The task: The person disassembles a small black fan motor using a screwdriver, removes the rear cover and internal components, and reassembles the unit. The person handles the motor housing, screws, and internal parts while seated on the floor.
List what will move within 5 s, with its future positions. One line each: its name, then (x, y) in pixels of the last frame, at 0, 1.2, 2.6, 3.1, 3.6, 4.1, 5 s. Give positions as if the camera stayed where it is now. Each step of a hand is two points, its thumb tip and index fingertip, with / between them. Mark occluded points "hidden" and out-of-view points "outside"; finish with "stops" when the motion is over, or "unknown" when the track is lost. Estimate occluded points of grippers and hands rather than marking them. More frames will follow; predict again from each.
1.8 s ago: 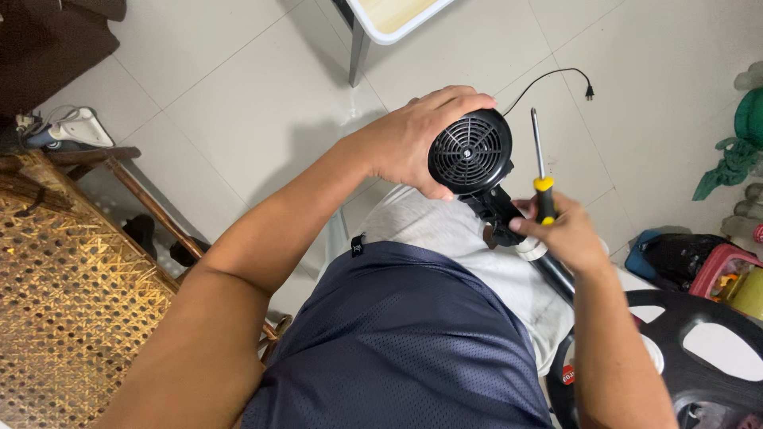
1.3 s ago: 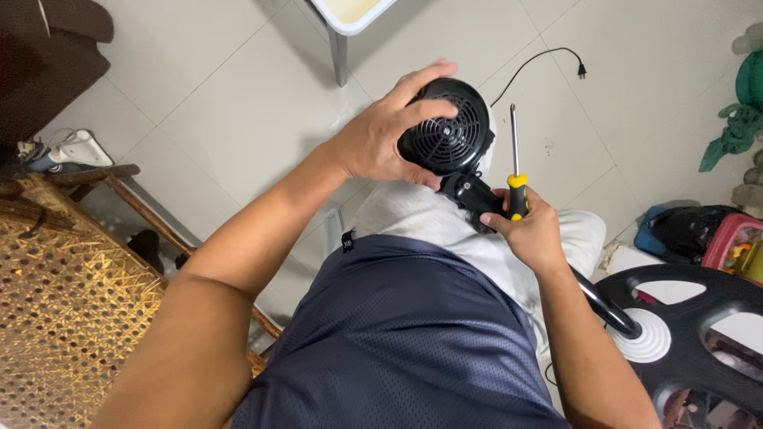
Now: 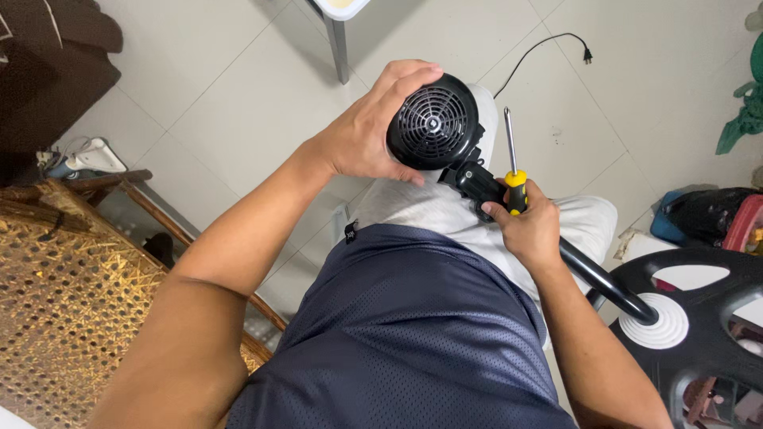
yellow and black screwdriver: (515, 176) (568, 122) (459, 102) (428, 109) (429, 104) (446, 75) (445, 84)
left hand: (424, 190)/(435, 77) (432, 166)/(437, 83) stops
right hand: (484, 206)/(503, 184) (590, 164)/(608, 141) (515, 113)/(473, 99) (433, 130)/(444, 60) (430, 123)/(451, 40) (435, 118)/(448, 3) (436, 125)/(444, 22)

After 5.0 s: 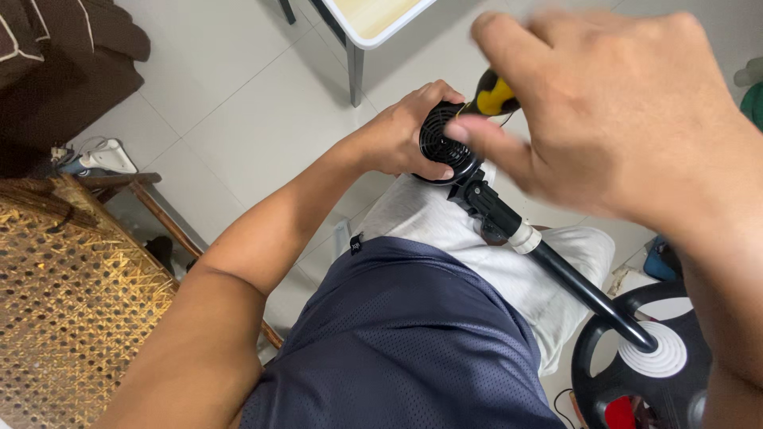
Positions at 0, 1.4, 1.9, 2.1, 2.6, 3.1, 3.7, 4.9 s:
black stand fan with motor housing: (451, 147) (449, 144) (449, 141) (452, 135) (458, 138) (459, 123) (454, 126) (452, 135)
yellow and black screwdriver: (489, 98) (496, 209) (493, 211) (494, 212) (493, 212) (492, 212) (492, 217) (489, 225)
left hand: (447, 175)/(458, 101) (423, 204)/(469, 91) (426, 194)/(470, 91) (430, 187)/(473, 80) (437, 195)/(464, 102) (453, 176)/(459, 114) (445, 181)/(447, 81) (442, 198)/(458, 103)
right hand: (476, 134)/(494, 42) (475, 225)/(493, 191) (472, 224)/(491, 192) (472, 224)/(491, 193) stops

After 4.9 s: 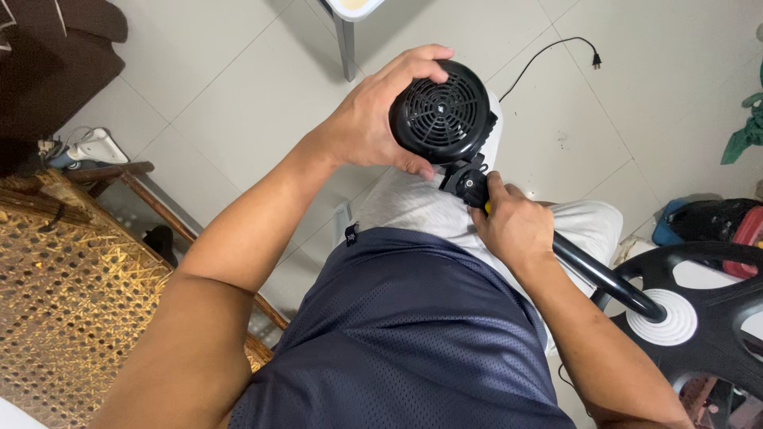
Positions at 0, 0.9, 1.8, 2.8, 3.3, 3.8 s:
yellow and black screwdriver: (488, 207) (488, 207) (487, 206) (552, 195) (585, 31) (527, 38)
left hand: (432, 183)/(444, 80) (437, 191)/(444, 90) (439, 161)/(448, 74) (430, 174)/(446, 87) (422, 166)/(445, 85) (422, 165)/(445, 83)
right hand: (471, 211)/(493, 177) (472, 211)/(495, 173) (470, 209)/(491, 174) (521, 187)/(529, 161) (663, 12)/outside outside

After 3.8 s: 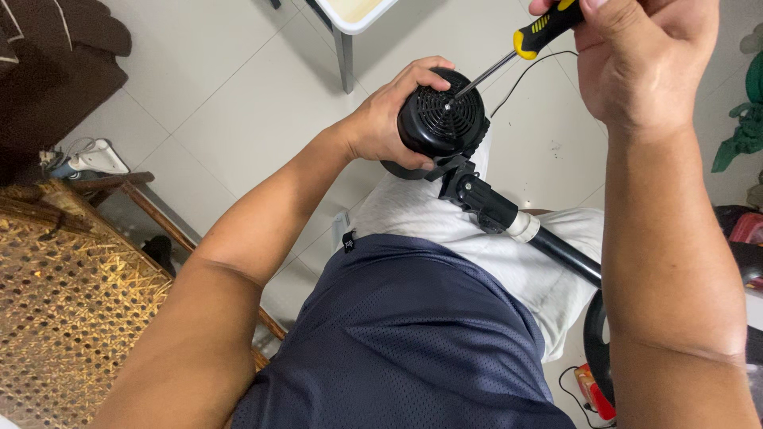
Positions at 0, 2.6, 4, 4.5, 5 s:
yellow and black screwdriver: (527, 43) (502, 49) hidden (492, 58) (508, 55)
right hand: (598, 1)/outside (547, 11)/outside unknown

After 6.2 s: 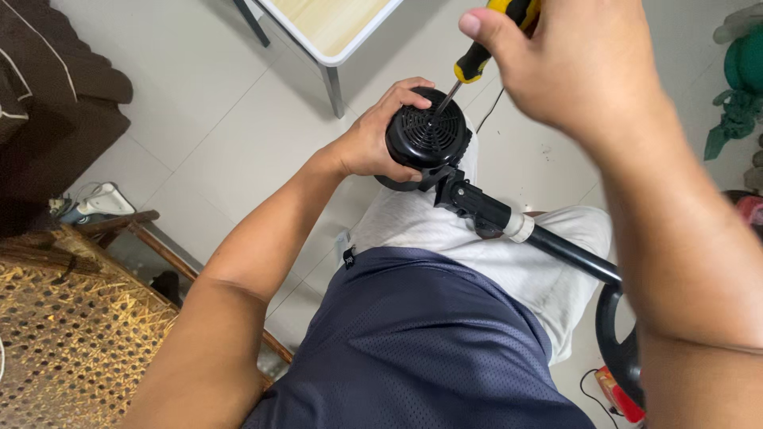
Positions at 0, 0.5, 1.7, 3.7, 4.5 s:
black stand fan with motor housing: (428, 131) (428, 133) (486, 93) (576, 137) (617, 103)
yellow and black screwdriver: (472, 63) (535, 40) (604, 244) (521, 172) (604, 186)
left hand: (413, 179)/(427, 106) (410, 180)/(428, 106) (528, 56)/(492, 30) unknown
right hand: (479, 25)/(516, 9) outside/(623, 11) (524, 227)/(538, 198) (509, 172)/(523, 165) (646, 106)/(630, 116)

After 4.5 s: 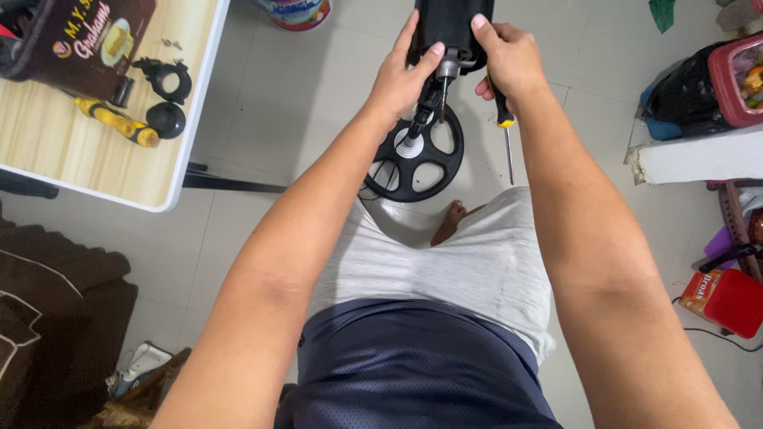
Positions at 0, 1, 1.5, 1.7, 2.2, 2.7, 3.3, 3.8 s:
black stand fan with motor housing: (451, 36) (467, 41) (459, 47) (461, 45) (456, 44) (452, 41) (436, 44) (446, 61)
yellow and black screwdriver: (504, 117) (503, 132) (511, 124) (507, 125) (523, 116) (512, 126) (535, 118) (522, 118)
left hand: (439, 49)/(413, 13) (459, 80)/(423, 6) (455, 71)/(418, 9) (458, 73)/(417, 7) (463, 68)/(408, 17) (456, 59)/(409, 5) (440, 76)/(391, 27) (337, 145)/(329, 136)
right hand: (478, 19)/(487, 28) (481, 47)/(510, 27) (475, 35)/(499, 18) (477, 34)/(502, 14) (475, 34)/(499, 9) (463, 48)/(499, 14) (471, 61)/(503, 25) (494, 120)/(508, 84)

